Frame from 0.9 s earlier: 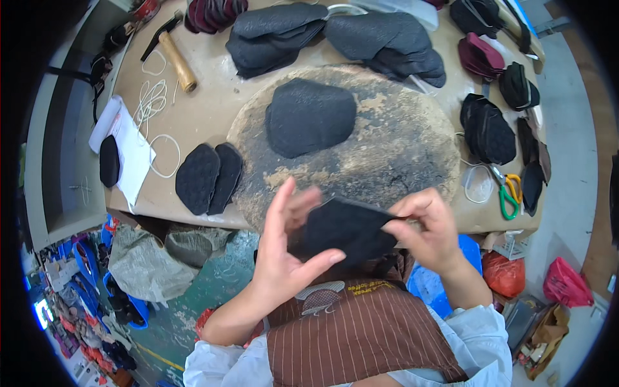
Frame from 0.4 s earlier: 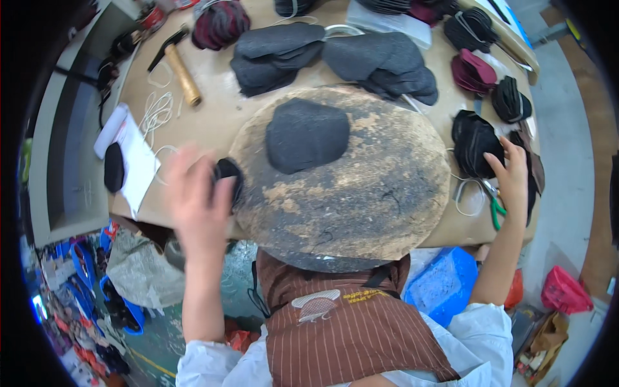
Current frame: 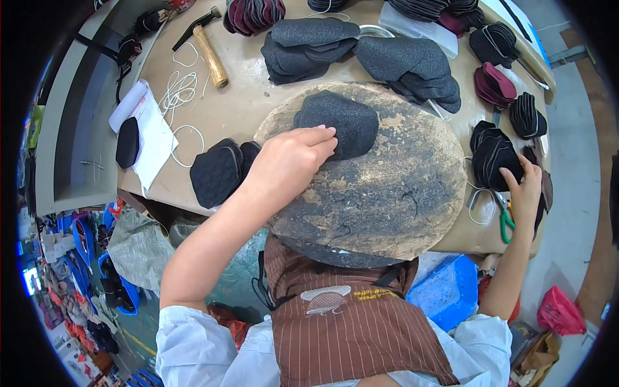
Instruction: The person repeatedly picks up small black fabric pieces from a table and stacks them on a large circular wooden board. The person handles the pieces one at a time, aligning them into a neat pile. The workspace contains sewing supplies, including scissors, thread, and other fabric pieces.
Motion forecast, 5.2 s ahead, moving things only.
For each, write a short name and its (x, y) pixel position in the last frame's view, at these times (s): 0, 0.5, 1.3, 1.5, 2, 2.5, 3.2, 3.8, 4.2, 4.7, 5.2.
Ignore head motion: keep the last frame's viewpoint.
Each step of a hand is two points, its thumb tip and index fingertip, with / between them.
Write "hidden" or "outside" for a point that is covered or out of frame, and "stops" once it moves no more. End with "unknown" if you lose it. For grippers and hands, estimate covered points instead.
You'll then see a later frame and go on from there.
black quilted fabric piece: (499, 164) (500, 170) (482, 197) (480, 198) (391, 227) (371, 221) (374, 218) (368, 219) (366, 217) (223, 188) (212, 176)
dark gray foam piece: (339, 124) (340, 123) (339, 123) (340, 121) (357, 215) hidden hidden hidden hidden hidden hidden
left hand: (325, 154)/(331, 142) (329, 150)/(329, 139) (327, 158)/(331, 146) (332, 163)/(333, 151) (348, 279)/(347, 244) (335, 274)/(340, 249) (352, 280)/(349, 225) (351, 276)/(367, 233) (377, 272)/(393, 244) (219, 176)/(191, 153) (333, 156)/(338, 139)
right hand: (505, 169)/(518, 155) (518, 181)/(524, 174) (500, 193)/(498, 183) (498, 194)/(496, 185) (400, 216)/(402, 205) (378, 211)/(382, 202) (375, 212)/(382, 203) (390, 209)/(400, 210) (392, 209)/(401, 205) (447, 202)/(454, 191) (507, 169)/(517, 155)

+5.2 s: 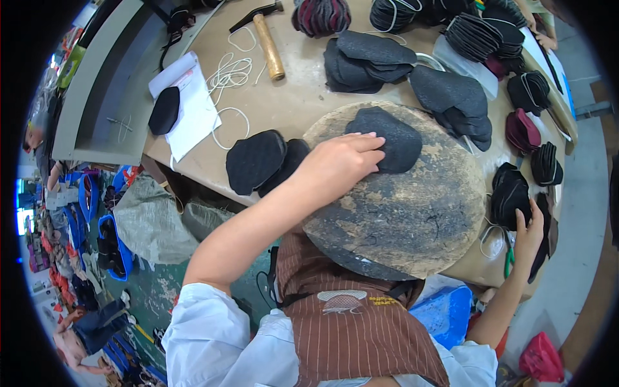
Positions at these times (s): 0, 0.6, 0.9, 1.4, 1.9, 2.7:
black quilted fabric piece: (511, 199) (521, 223) (411, 240) (395, 230) (396, 228) (374, 242)
dark gray foam piece: (386, 139) (395, 228) (384, 227) hidden hidden hidden
left hand: (373, 169)/(381, 155) (379, 264)/(386, 245) (364, 284)/(368, 253) (355, 282)/(363, 253) (385, 289)/(392, 235) (364, 237)/(338, 180)
right hand: (521, 211)/(532, 199) (531, 225)/(531, 213) (425, 234)/(425, 223) (406, 227)/(410, 218) (406, 228)/(411, 219) (417, 244)/(426, 235)

